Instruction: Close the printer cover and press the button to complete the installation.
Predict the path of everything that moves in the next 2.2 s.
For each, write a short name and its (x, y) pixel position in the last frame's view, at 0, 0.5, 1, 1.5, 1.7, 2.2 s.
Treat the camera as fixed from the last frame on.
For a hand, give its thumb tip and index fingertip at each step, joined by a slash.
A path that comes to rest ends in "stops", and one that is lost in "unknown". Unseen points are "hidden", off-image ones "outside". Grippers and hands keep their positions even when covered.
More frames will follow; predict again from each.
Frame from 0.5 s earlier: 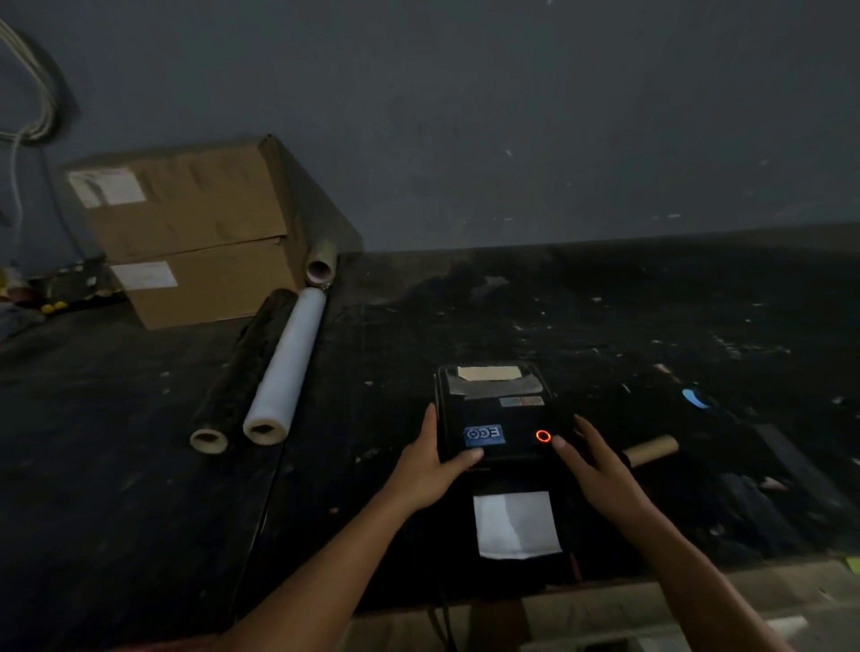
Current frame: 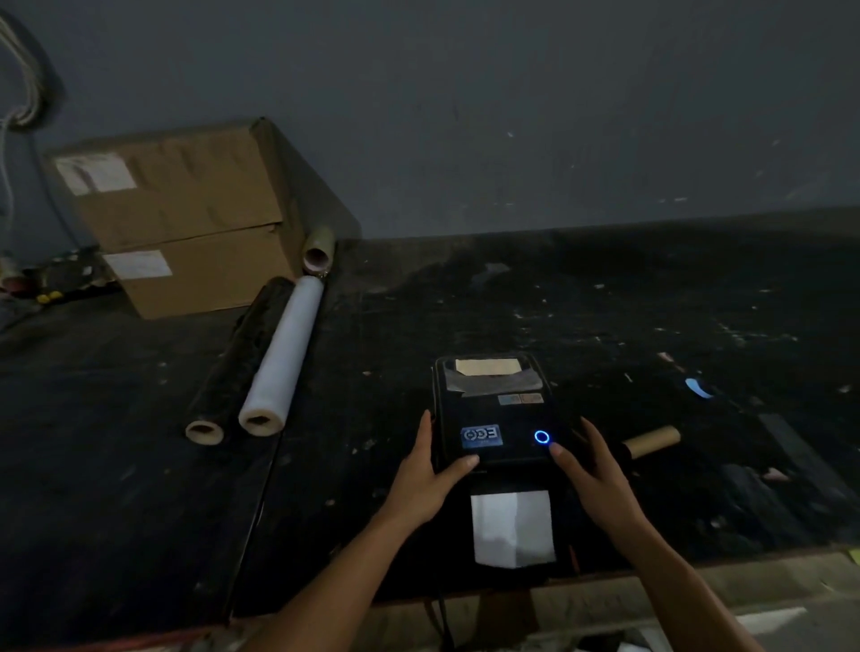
black label printer cover: (492, 410) (498, 448) stops
left hand: (480, 455)/(429, 403) (477, 481)/(429, 426) (478, 482)/(433, 429) (481, 484)/(434, 434) (481, 490)/(437, 437) (477, 503)/(433, 451)
right hand: (549, 446)/(580, 414) (552, 471)/(587, 440) (555, 472)/(584, 440) (556, 476)/(583, 444) (557, 479)/(577, 447) (545, 488)/(571, 455)

